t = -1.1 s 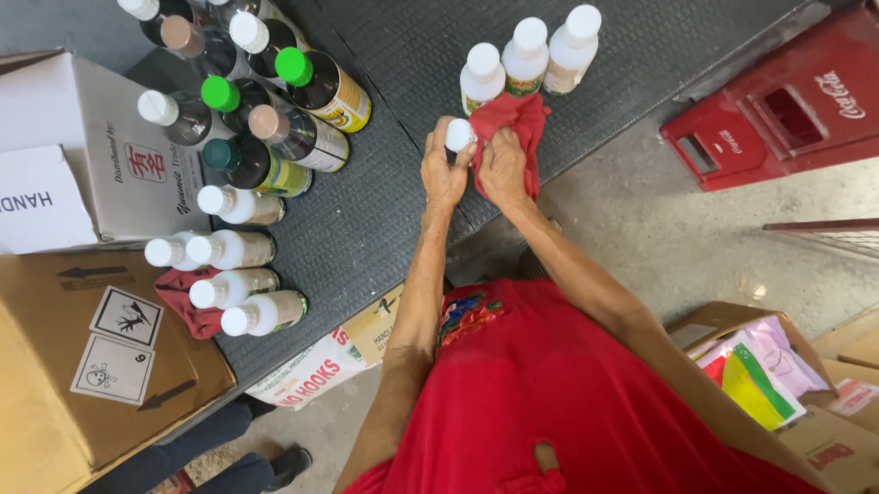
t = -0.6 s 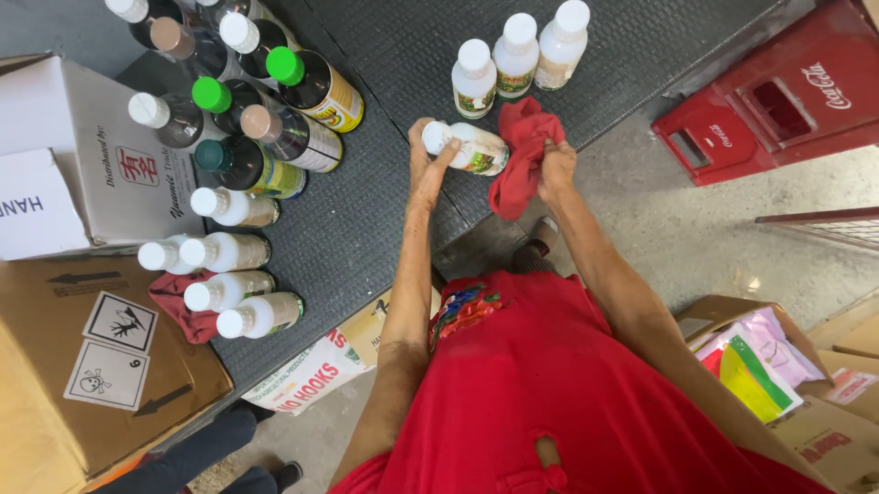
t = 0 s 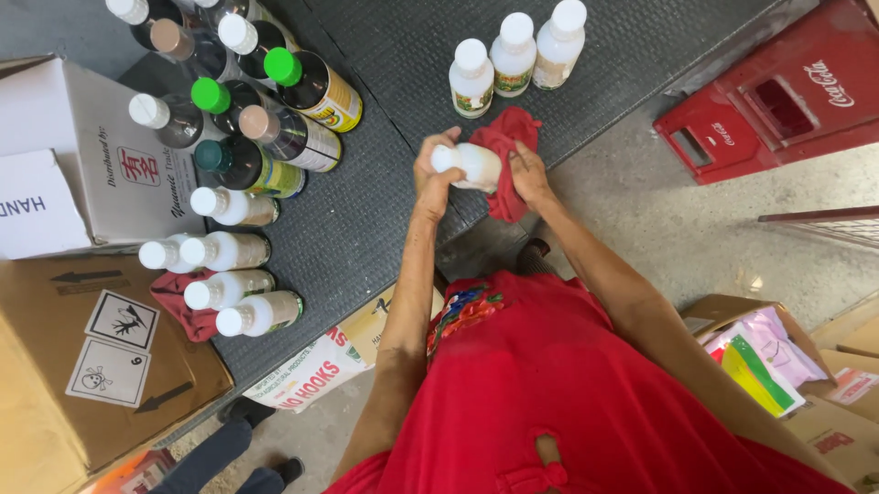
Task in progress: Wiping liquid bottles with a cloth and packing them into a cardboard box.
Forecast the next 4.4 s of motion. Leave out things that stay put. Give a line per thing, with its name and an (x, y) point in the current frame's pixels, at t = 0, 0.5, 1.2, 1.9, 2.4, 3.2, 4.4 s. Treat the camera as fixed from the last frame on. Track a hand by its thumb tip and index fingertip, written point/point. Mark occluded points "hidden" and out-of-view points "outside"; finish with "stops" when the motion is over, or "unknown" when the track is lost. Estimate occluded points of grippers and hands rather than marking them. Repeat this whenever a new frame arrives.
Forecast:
red cloth: (510, 154) (512, 180) (518, 179) (620, 106) (610, 54) stops
white bottle with green label: (468, 166) (477, 156) (485, 165) (474, 171) (485, 159) (528, 194) outside
left hand: (460, 176)/(451, 148) (449, 151)/(432, 135) (474, 147)/(454, 126) (485, 160)/(472, 137) (499, 167)/(469, 129) (473, 201)/(479, 180) outside
right hand: (512, 155)/(506, 143) (530, 138)/(522, 122) (533, 151)/(531, 138) (683, 31)/(676, 36) (511, 133)/(518, 90) (517, 239)/(534, 200) outside

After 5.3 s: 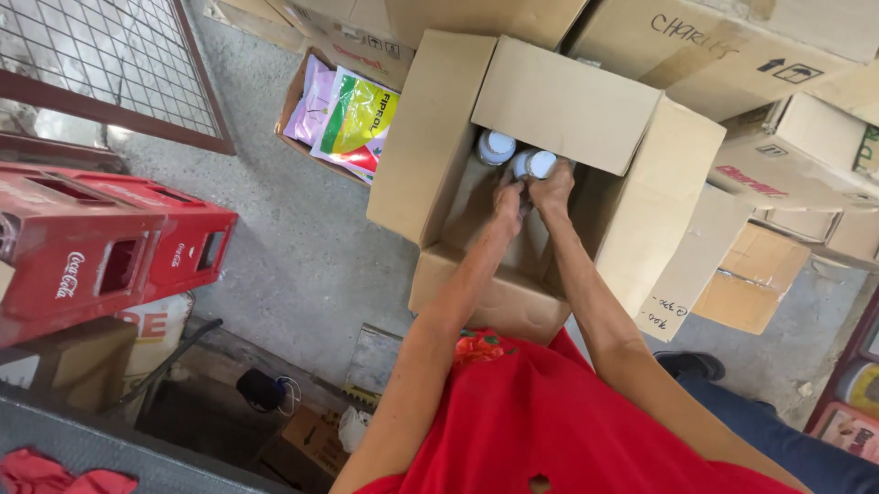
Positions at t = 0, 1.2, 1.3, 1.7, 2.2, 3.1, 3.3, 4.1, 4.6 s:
red cloth: (62, 478) (62, 478) (62, 478) (62, 478) (62, 478) (173, 444) (168, 449) outside outside
white bottle with green label: (533, 166) (529, 110) (529, 110) (529, 110) hidden hidden hidden hidden hidden
white bottle with beige label: outside outside outside outside outside (209, 484) (206, 488) outside outside
left hand: (522, 182)/(513, 167) (322, 272)/(304, 251) (280, 312)/(254, 295) (194, 478)/(165, 479) outside outside outside outside outside
right hand: (524, 174)/(547, 158) (331, 267)/(311, 234) (291, 312)/(259, 285) (200, 485)/(161, 486) outside outside outside outside outside

